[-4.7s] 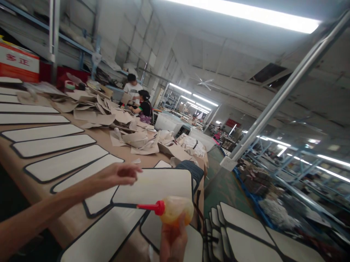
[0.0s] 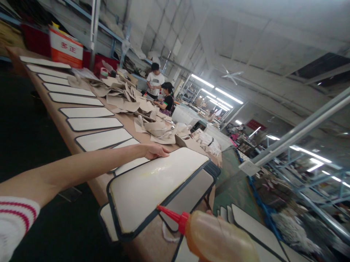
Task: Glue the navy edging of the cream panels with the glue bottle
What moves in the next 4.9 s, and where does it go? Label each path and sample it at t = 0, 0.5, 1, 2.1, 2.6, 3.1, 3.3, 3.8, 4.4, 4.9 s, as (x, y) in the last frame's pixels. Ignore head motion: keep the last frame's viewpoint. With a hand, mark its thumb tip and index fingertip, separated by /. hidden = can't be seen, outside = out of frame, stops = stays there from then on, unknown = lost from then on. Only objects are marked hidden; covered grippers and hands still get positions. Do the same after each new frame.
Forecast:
glue squeeze bottle with red nozzle: hidden hidden (239, 230) (249, 221) (236, 211) (227, 210) (200, 219) outside (177, 213) (160, 193)
cream panel with navy edging: (154, 186) (158, 180) (154, 181) (137, 188) (143, 194) (152, 200) (153, 204) (127, 220) (60, 207) outside
left hand: (172, 159)/(175, 157) (172, 156)/(175, 154) (170, 155)/(173, 150) (161, 165)/(167, 163) (168, 166)/(173, 162) (175, 169)/(177, 161) (174, 172)/(177, 163) (156, 179)/(159, 165) (86, 164)/(101, 151) (54, 161)/(74, 151)

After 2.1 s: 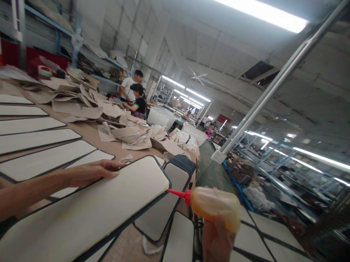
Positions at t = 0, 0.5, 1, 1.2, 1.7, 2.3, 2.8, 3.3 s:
glue squeeze bottle with red nozzle: (213, 207) (203, 201) (196, 203) (171, 221) (210, 254) (147, 224) (125, 208) (141, 185)
cream panel with navy edging: (90, 213) (101, 216) (116, 219) (118, 223) (76, 259) outside hidden hidden
left hand: (122, 176)/(133, 172) (132, 175)/(141, 169) (142, 176)/(147, 166) (141, 180)/(146, 169) (114, 195)/(123, 176) outside/(24, 179) outside outside
right hand: (219, 209)/(224, 194) (208, 204)/(216, 191) (195, 210)/(204, 200) (184, 221)/(194, 204) outside/(214, 236) (159, 224)/(157, 219) (137, 207)/(132, 205) (142, 186)/(153, 171)

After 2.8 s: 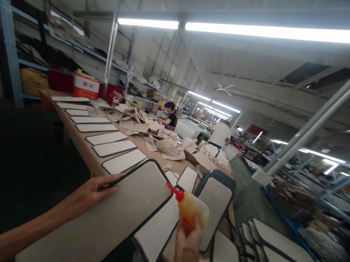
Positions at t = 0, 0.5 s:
glue squeeze bottle with red nozzle: (192, 208) (209, 192)
cream panel with navy edging: (93, 222) (78, 237)
left hand: (123, 187)/(126, 177) (115, 193)/(127, 184)
right hand: (202, 209)/(196, 207) (215, 193)/(214, 183)

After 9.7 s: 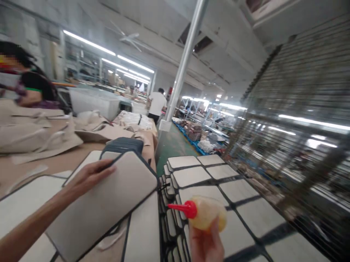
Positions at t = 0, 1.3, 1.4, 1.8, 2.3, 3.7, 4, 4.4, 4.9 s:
glue squeeze bottle with red nozzle: (206, 213) (164, 210) (167, 217) (178, 215) (172, 215) hidden (169, 210) (167, 199) (157, 199)
cream panel with navy edging: (104, 205) hidden hidden hidden hidden outside outside outside outside
left hand: (119, 172)/(120, 170) outside outside outside (18, 247)/(28, 256) (43, 198)/(47, 204) (49, 192)/(61, 190) (47, 187)/(54, 189) (43, 186)/(52, 190)
right hand: (218, 216)/(208, 206) (170, 214)/(170, 179) (172, 219)/(171, 183) (182, 222)/(186, 190) (175, 217)/(180, 192) unknown

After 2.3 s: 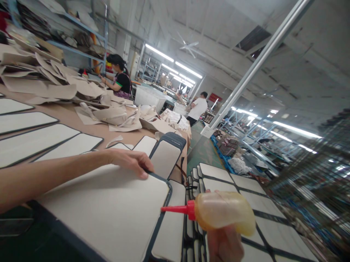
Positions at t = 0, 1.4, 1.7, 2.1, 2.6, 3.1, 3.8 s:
glue squeeze bottle with red nozzle: (222, 213) hidden (223, 207) (220, 198) (211, 193) (205, 195) (199, 199)
cream panel with navy edging: (107, 211) (104, 189) (116, 196) (115, 196) (111, 199) (108, 200) (119, 195)
left hand: (150, 180)/(147, 187) (149, 159)/(147, 163) (150, 156)/(150, 157) (150, 153)/(147, 155) (147, 152)/(143, 155) (144, 149)/(140, 153) (148, 144)/(141, 146)

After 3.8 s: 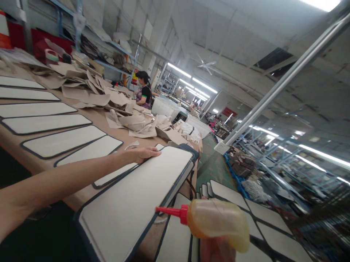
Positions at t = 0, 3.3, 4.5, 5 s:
glue squeeze bottle with red nozzle: (215, 221) (208, 207) (202, 176) (201, 198)
cream panel with navy edging: (137, 200) (153, 164) (137, 193) (146, 154)
left hand: (168, 154)/(159, 155) (150, 133)/(147, 134) (159, 147)/(154, 146) (130, 142)/(130, 138)
right hand: (226, 231)/(229, 208) (218, 212)/(214, 203) (210, 174)/(207, 173) (210, 200)/(205, 193)

